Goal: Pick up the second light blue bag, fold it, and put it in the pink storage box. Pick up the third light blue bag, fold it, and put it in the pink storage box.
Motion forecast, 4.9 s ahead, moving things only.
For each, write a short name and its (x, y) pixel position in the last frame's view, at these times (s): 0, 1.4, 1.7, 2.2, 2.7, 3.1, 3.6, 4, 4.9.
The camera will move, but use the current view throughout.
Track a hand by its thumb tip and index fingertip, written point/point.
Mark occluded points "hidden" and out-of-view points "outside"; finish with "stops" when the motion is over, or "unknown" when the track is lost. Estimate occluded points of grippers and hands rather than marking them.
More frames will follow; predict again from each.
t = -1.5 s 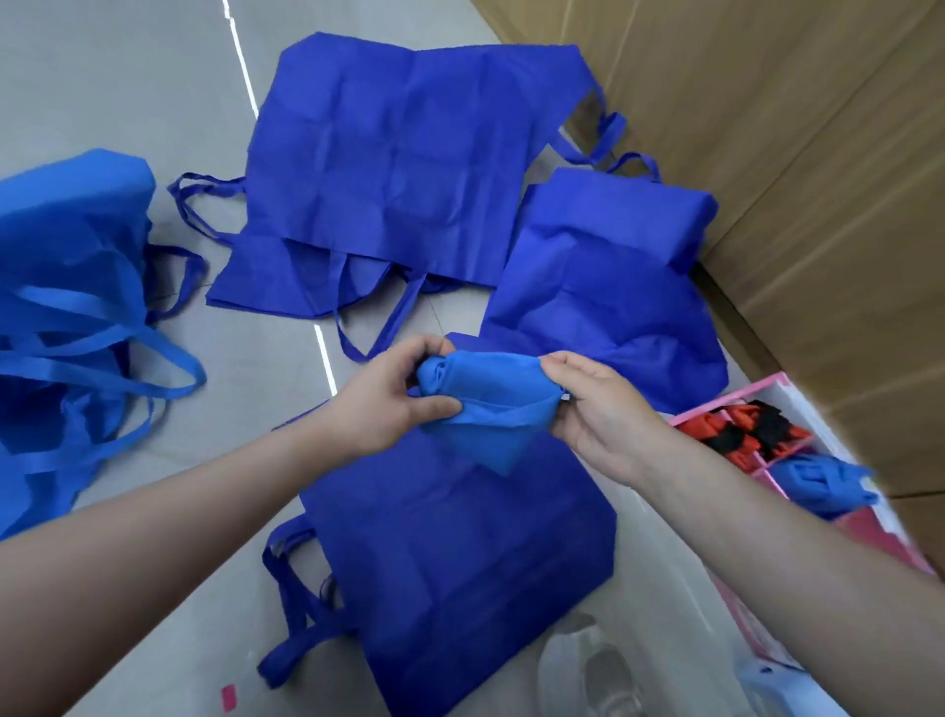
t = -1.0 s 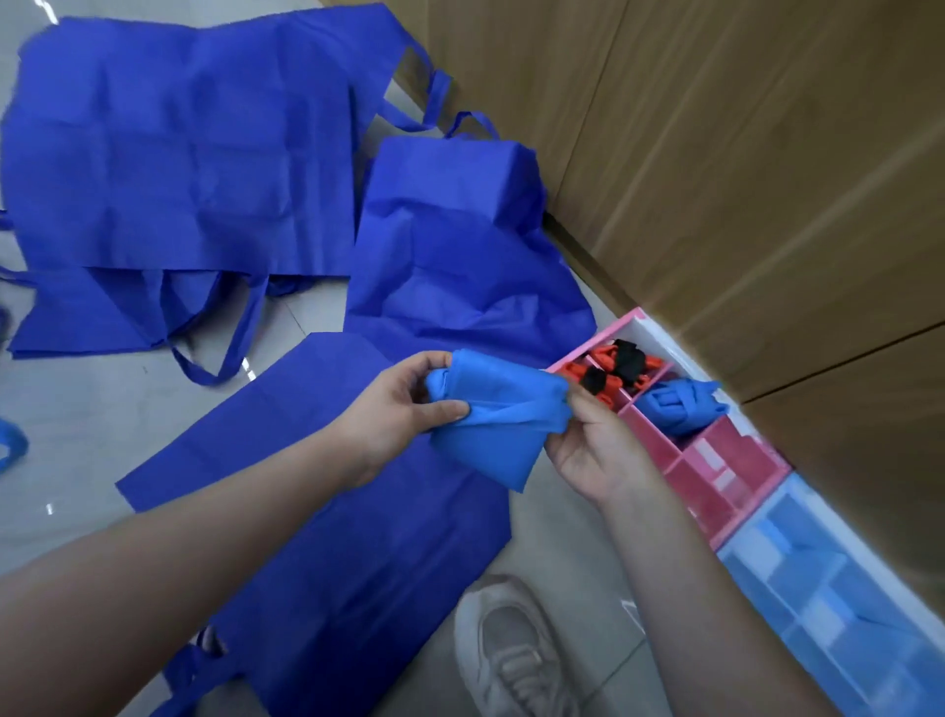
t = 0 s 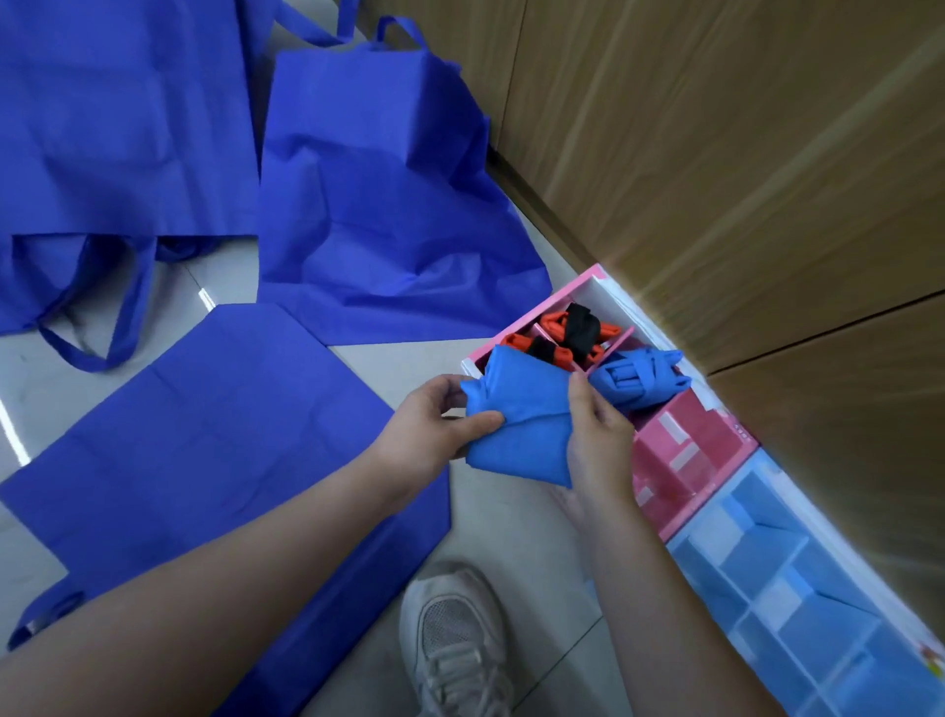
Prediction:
light blue tote bag: (524, 418) (556, 432) (541, 438) (560, 431) (545, 425) (650, 391) stops
left hand: (498, 410)/(493, 391) (517, 429)/(523, 415) (522, 427)/(529, 413) (500, 452)/(528, 416) (446, 413)/(451, 411) (133, 444)/(150, 422) outside outside outside
right hand: (570, 365)/(550, 405) (599, 420)/(570, 384) (583, 427)/(549, 395) (576, 477)/(599, 412) (532, 431)/(536, 412) (222, 385)/(226, 374) outside outside outside

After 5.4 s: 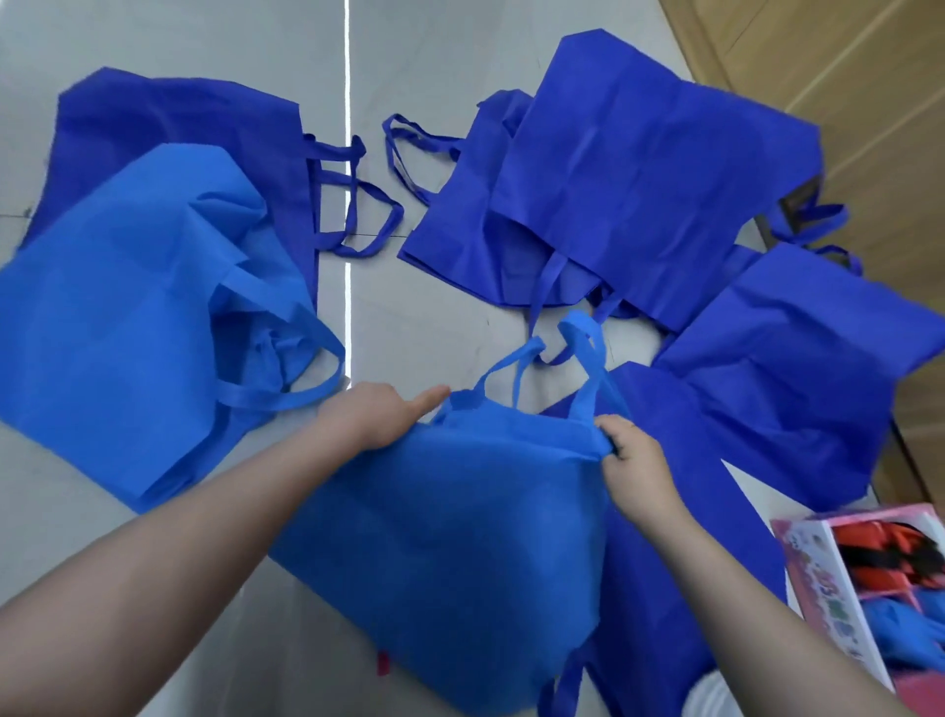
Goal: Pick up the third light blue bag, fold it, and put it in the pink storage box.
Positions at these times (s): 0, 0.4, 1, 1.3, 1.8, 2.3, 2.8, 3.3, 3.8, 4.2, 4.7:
light blue tote bag: (458, 540) (473, 595) (474, 567) (495, 536) (494, 482) (459, 468) (493, 494) (477, 491) (480, 482) (504, 499) (501, 496)
left hand: (446, 393)/(393, 417) (406, 424)/(378, 470) (398, 462)/(355, 472) (382, 436)/(375, 444) (374, 449)/(379, 454) (460, 391)/(489, 399) (475, 481)/(494, 437) (474, 543)/(474, 471) (480, 520)/(471, 472) (457, 442)/(466, 461) (467, 514)/(454, 464)
right hand: (609, 457)/(579, 445) (467, 421)/(465, 414) (479, 379)/(505, 397) (512, 326)/(504, 334) (534, 331)/(551, 283) (444, 320)/(436, 335) (635, 442)/(627, 442) (575, 571)/(568, 503) (571, 565)/(549, 544) (574, 490)/(594, 492) (564, 457)/(570, 457)

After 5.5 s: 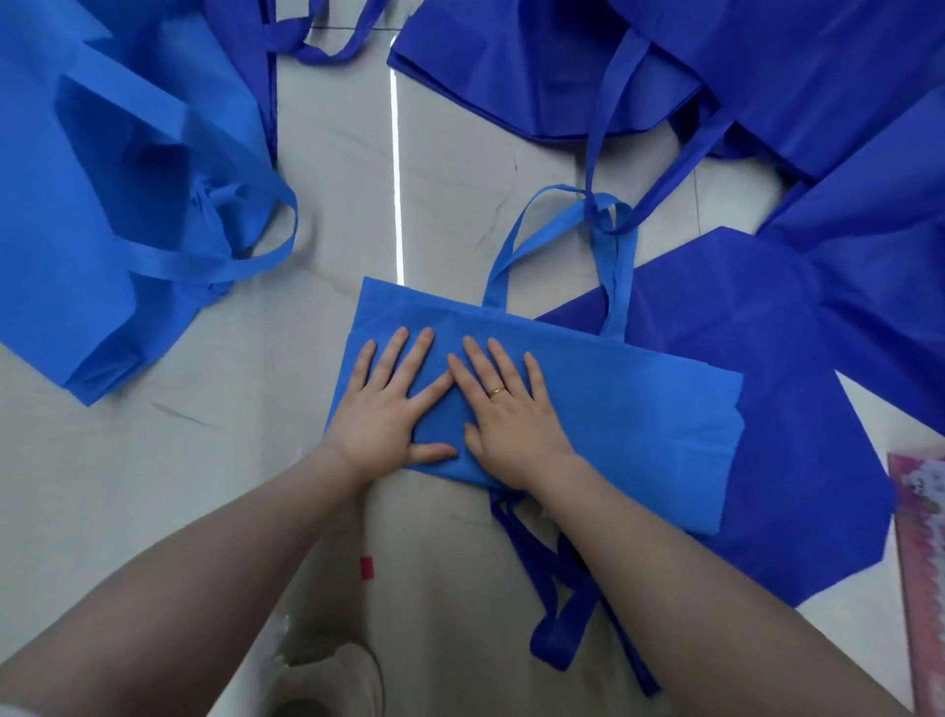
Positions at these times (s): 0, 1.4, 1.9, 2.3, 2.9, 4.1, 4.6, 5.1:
light blue tote bag: (539, 407) (534, 380) (550, 369) (515, 380) (522, 402) (489, 369) (495, 382) (495, 387)
left hand: (455, 443)/(450, 365) (413, 375)/(411, 372) (410, 296)/(378, 287) (504, 376)/(482, 356) (514, 403)/(507, 359) (527, 392)/(527, 385) (537, 459)/(512, 445) (531, 450)/(463, 348)
right hand: (465, 417)/(452, 346) (557, 405)/(577, 423) (574, 334)/(585, 353) (535, 378)/(551, 392) (611, 453)/(640, 448) (586, 435)/(607, 442) (558, 469)/(601, 475) (473, 329)/(458, 314)

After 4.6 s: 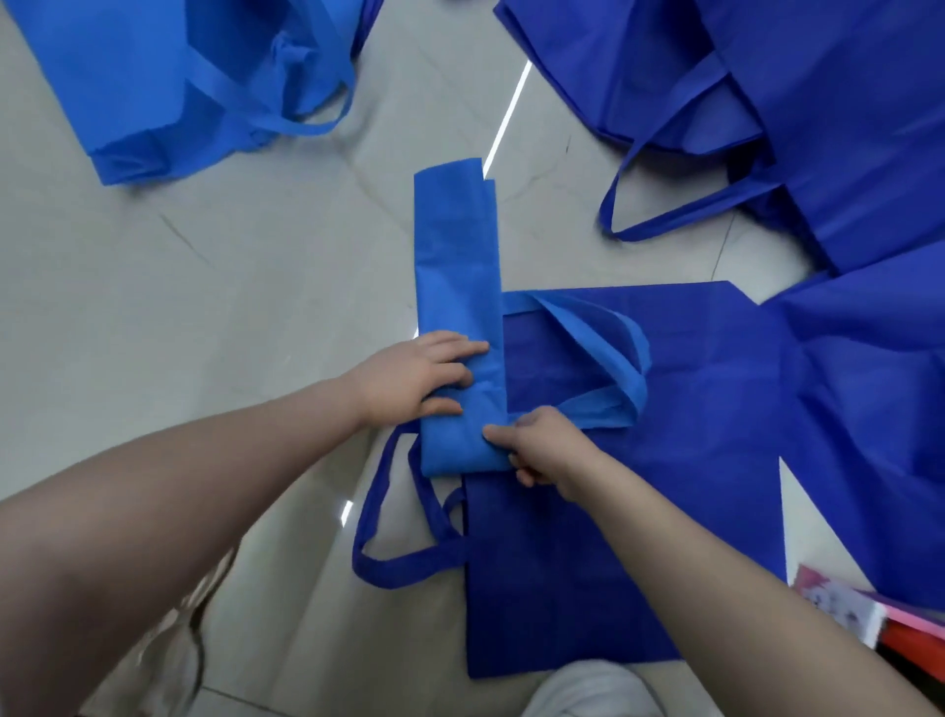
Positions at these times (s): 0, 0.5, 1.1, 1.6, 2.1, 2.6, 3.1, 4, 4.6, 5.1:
light blue tote bag: (461, 325) (461, 334) (460, 334) (462, 373) (460, 374) (457, 319) (470, 352) (468, 259) (407, 282) (341, 162)
left hand: (467, 409)/(453, 394) (467, 402)/(447, 286) (467, 404)/(448, 289) (463, 405)/(431, 298) (450, 400)/(450, 336) (472, 300)/(448, 267) (470, 341)/(456, 301) (526, 261)/(542, 152) (380, 233)/(436, 204) (344, 71)/(362, 14)
right hand: (481, 427)/(516, 445) (464, 274)/(457, 255) (442, 238)/(458, 187) (468, 366)/(461, 328) (503, 492)/(491, 415) (467, 289)/(501, 290) (490, 322)/(515, 350) (461, 290)/(530, 257) (503, 222)/(495, 246) (467, 220)/(420, 225)

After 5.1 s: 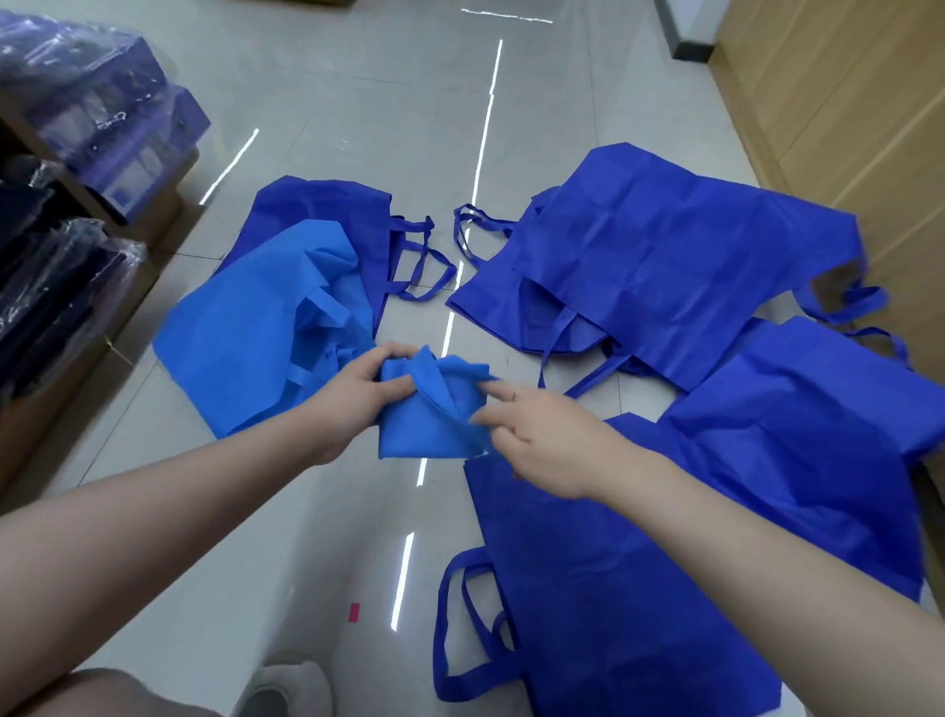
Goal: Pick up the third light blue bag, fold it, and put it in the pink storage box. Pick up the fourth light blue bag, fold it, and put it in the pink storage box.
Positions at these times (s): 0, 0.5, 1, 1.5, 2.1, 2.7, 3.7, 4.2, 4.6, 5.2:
light blue tote bag: (434, 407) (468, 363) (499, 414) (529, 400) (566, 433) (541, 426) (842, 572) outside outside outside
left hand: (424, 375)/(430, 357) (441, 333)/(445, 304) (503, 422)/(505, 370) (520, 413)/(524, 363) (553, 430)/(558, 398) (528, 414)/(521, 400) (824, 537)/(815, 544) outside outside outside
right hand: (491, 415)/(468, 421) (466, 373)/(499, 315) (500, 425)/(510, 393) (521, 402)/(537, 368) (593, 403)/(613, 405) (582, 398)/(561, 389) (876, 575)/(836, 552) outside outside outside

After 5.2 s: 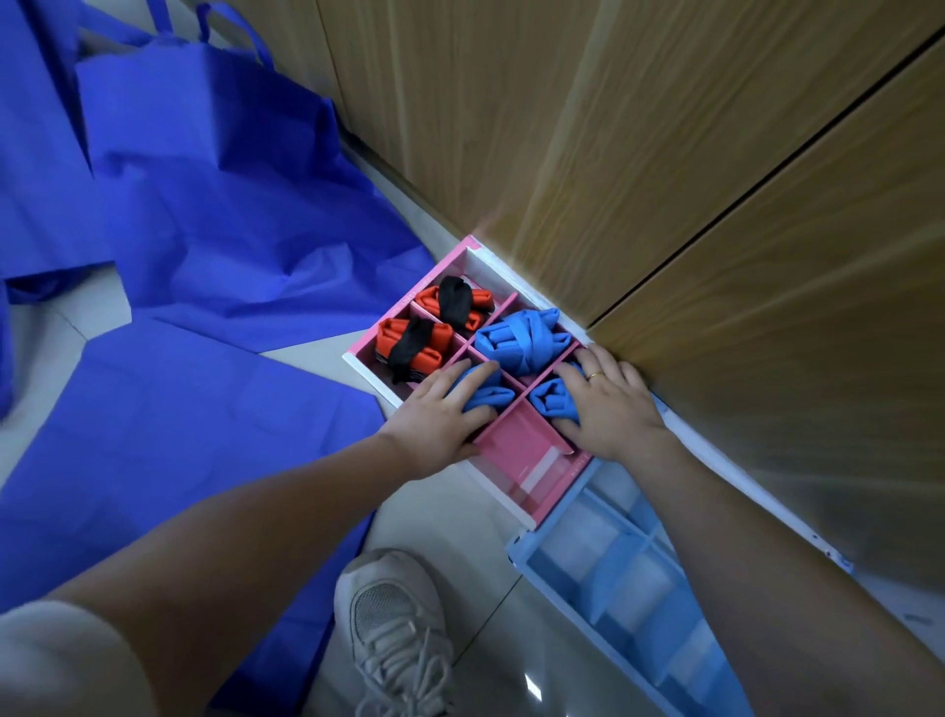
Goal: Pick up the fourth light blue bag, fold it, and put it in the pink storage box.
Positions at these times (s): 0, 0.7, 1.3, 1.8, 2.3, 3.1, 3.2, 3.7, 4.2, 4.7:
light blue tote bag: outside outside outside outside outside (61, 704) (44, 709) outside outside outside
left hand: (453, 468)/(469, 428) outside outside outside outside outside outside outside outside outside
right hand: (555, 411)/(555, 357) outside outside outside outside outside outside outside outside outside

